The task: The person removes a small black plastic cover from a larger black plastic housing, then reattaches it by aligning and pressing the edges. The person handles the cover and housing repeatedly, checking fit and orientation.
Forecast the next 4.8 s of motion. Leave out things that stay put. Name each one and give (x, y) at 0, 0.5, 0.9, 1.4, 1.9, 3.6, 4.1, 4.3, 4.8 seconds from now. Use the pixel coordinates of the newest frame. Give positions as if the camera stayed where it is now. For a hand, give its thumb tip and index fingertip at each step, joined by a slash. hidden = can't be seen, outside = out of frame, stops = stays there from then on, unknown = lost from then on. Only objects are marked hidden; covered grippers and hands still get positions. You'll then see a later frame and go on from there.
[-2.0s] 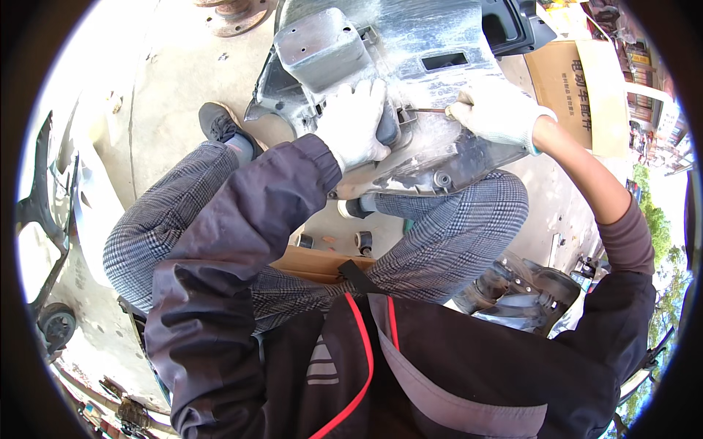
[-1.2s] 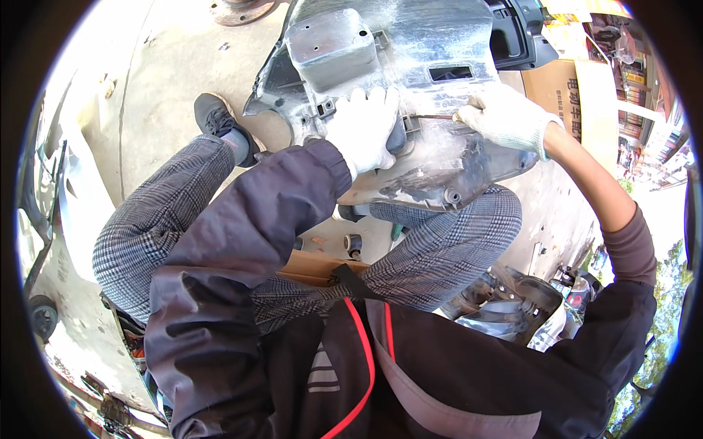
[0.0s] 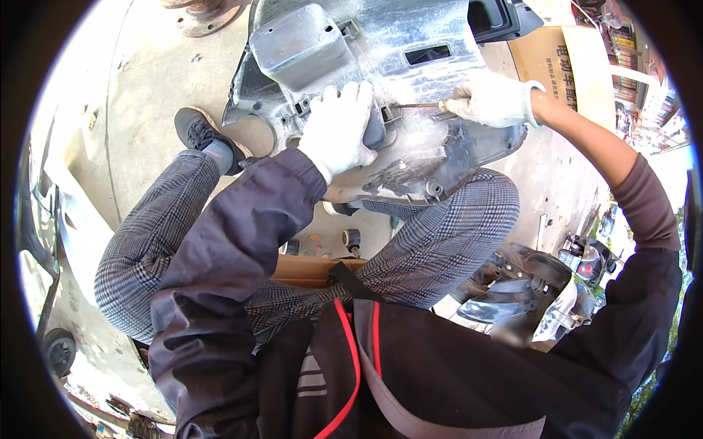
dusty black housing with orange reflectors: (371, 71) (370, 61) (375, 64) (349, 68) (361, 93) (358, 114) (350, 93) (367, 88) (343, 71)
ribbed black plastic cover with lock: hidden hidden (347, 133) (326, 169) hidden hidden (341, 157) (342, 147) (346, 146)
long screwdriver with worn handle: (435, 105) (423, 93) (409, 33) (358, 39) (374, 116) (376, 121) hidden hidden hidden
left hand: (366, 152)/(363, 86) (351, 134)/(352, 67) (347, 78)/(348, 18) (339, 220)/(331, 204) (367, 177)/(355, 167) (355, 170)/(341, 149) (360, 129)/(350, 120) (356, 125)/(351, 116) (359, 108)/(364, 98)
right hand: (445, 105)/(462, 110) (441, 97)/(457, 88) (433, 117)/(455, 62) (416, 114)/(425, 77) (412, 185)/(421, 141) (411, 190)/(421, 145) (427, 60)/(434, 38) (417, 28)/(411, 17) outside

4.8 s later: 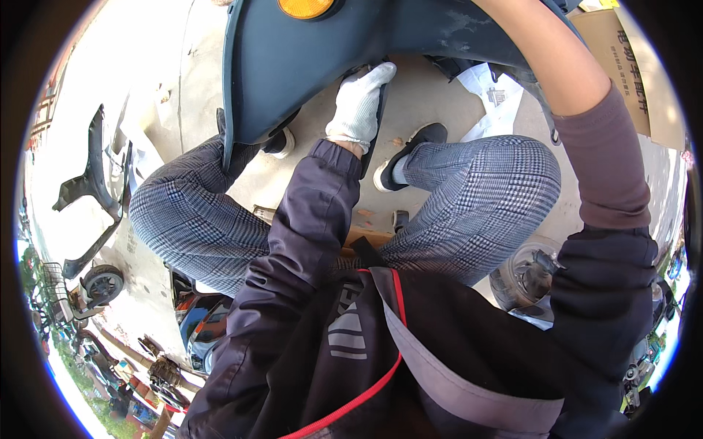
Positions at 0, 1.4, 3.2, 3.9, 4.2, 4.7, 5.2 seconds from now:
dusty black housing with orange reflectors: (351, 33) (376, 9) (576, 156) (617, 128) hidden hidden hidden
ribbed black plastic cover with lock: (376, 110) (358, 94) (574, 112) (470, 35) outside (243, 46) (162, 55)
left hand: (385, 72)/(392, 64) (402, 108)/(392, 95) unknown
right hand: outside outside (621, 194)/(615, 180) unknown

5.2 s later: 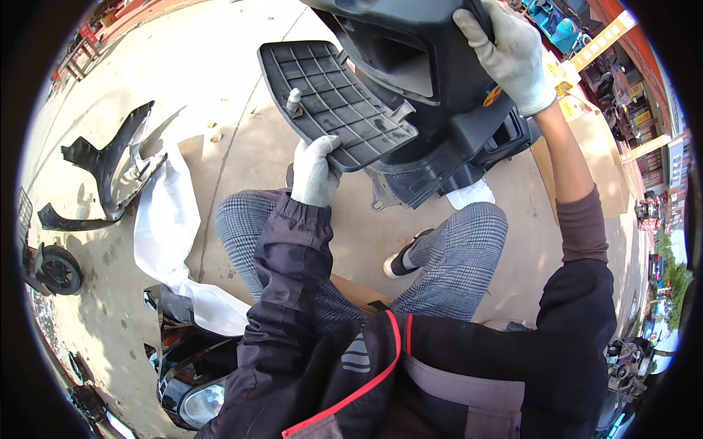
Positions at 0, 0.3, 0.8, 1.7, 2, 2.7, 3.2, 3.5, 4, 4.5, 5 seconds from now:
dusty black housing with orange reflectors: (428, 88) (438, 134) (448, 144) (448, 135) (437, 145) (433, 154) (433, 147) (435, 151) (430, 162) stops
ribbed black plastic cover with lock: (333, 104) (370, 160) (366, 155) (365, 186) (370, 177) (370, 172) (369, 178) (369, 169) (389, 175) (378, 197) (388, 197)
left hand: (335, 139)/(335, 123) (371, 197)/(368, 178) (363, 151)/(352, 128) (367, 129)/(374, 115) (349, 120)/(346, 126) (349, 118)/(367, 123) (351, 126)/(374, 134) (336, 114)/(364, 122) (353, 149)/(355, 148) (382, 156)/(375, 143) (388, 156)/(371, 145)
right hand: (452, 17)/outside (502, 104)/(509, 100) (512, 106)/(517, 103) (519, 111)/(521, 117) (513, 106)/(520, 109) (502, 108)/(510, 114) (397, 132)/(400, 124) (395, 144)/(398, 138) (392, 141)/(397, 138) (398, 145)/(401, 143) (399, 145)/(400, 143)

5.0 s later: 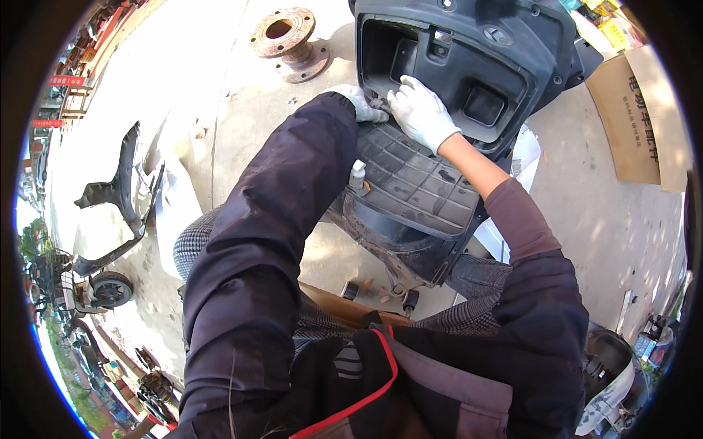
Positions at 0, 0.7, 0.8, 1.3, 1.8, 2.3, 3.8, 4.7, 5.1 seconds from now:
dusty black housing with orange reflectors: (445, 115) (438, 117) (441, 119) (407, 125) (403, 122) (402, 117) (327, 79) (110, 195) (127, 240)
ribbed black plastic cover with lock: (395, 176) (397, 178) (399, 179) (377, 184) (351, 189) (340, 194) (127, 158) (102, 303) (122, 209)
left hand: (386, 120)/(364, 105) (384, 110)/(376, 110) (386, 110)/(376, 110) (356, 132)/(343, 121) (312, 126)/(305, 113) (300, 165)/(287, 154) (107, 221)/(110, 219) (152, 313)/(146, 308) (117, 263)/(123, 262)
right hand: (397, 105)/(398, 100) (395, 104)/(397, 103) (395, 103)/(397, 101) (373, 113)/(374, 112) (364, 105)/(370, 106) (472, 91)/(487, 94) outside (113, 163)/(117, 146) (370, 94)/(390, 86)

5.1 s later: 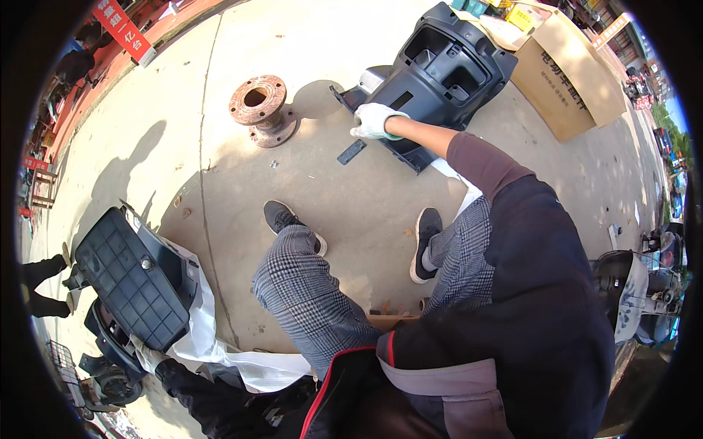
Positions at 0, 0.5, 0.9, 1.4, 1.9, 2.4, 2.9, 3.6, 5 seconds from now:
ribbed black plastic cover with lock: (130, 280) (208, 127) (275, 121) (236, 116) (279, 118) (387, 271) (385, 211) (384, 190) (359, 187)
clean black plastic housing: (428, 86) (423, 92) (423, 90) (419, 85) (413, 93) (374, 147) (398, 129) stops
left hand: (133, 336)/(137, 337) (161, 176)/(168, 177) (202, 148)/(198, 149) (173, 164)/(168, 171) (183, 186)/(186, 179) (337, 237)/(331, 228) (355, 175)/(342, 180) (356, 154)/(343, 162) (352, 134)/(341, 133)
right hand: (352, 134)/(363, 125) (493, 71)/(507, 73) (488, 49)/(499, 42) (477, 34)/(472, 21) (442, 9)/outside (417, 60)/(399, 46) (426, 66)/(420, 49) (425, 162)/(431, 181) (411, 182)/(401, 192)

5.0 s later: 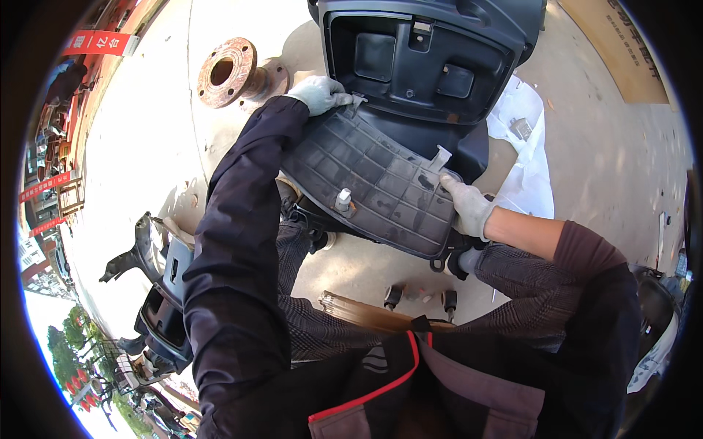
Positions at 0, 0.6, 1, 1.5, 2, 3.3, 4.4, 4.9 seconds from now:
ribbed black plastic cover with lock: (368, 178) (360, 177) (362, 178) (377, 168) (379, 169) (389, 148) (400, 158) (403, 145)
left hand: (353, 99)/(341, 95) (343, 103)/(320, 88) (358, 112)/(366, 85) (354, 105)/(363, 86) (352, 107)/(362, 85) (361, 102)/(362, 85) (345, 99)/(333, 103) (349, 77)/(336, 74)
right hand: (442, 171)/(429, 181) (434, 182)/(415, 187) (434, 177)/(415, 181) (442, 163)/(432, 168) (446, 161)/(436, 165) (458, 90)/(455, 104) (475, 135)/(466, 143) (473, 144)/(461, 156)

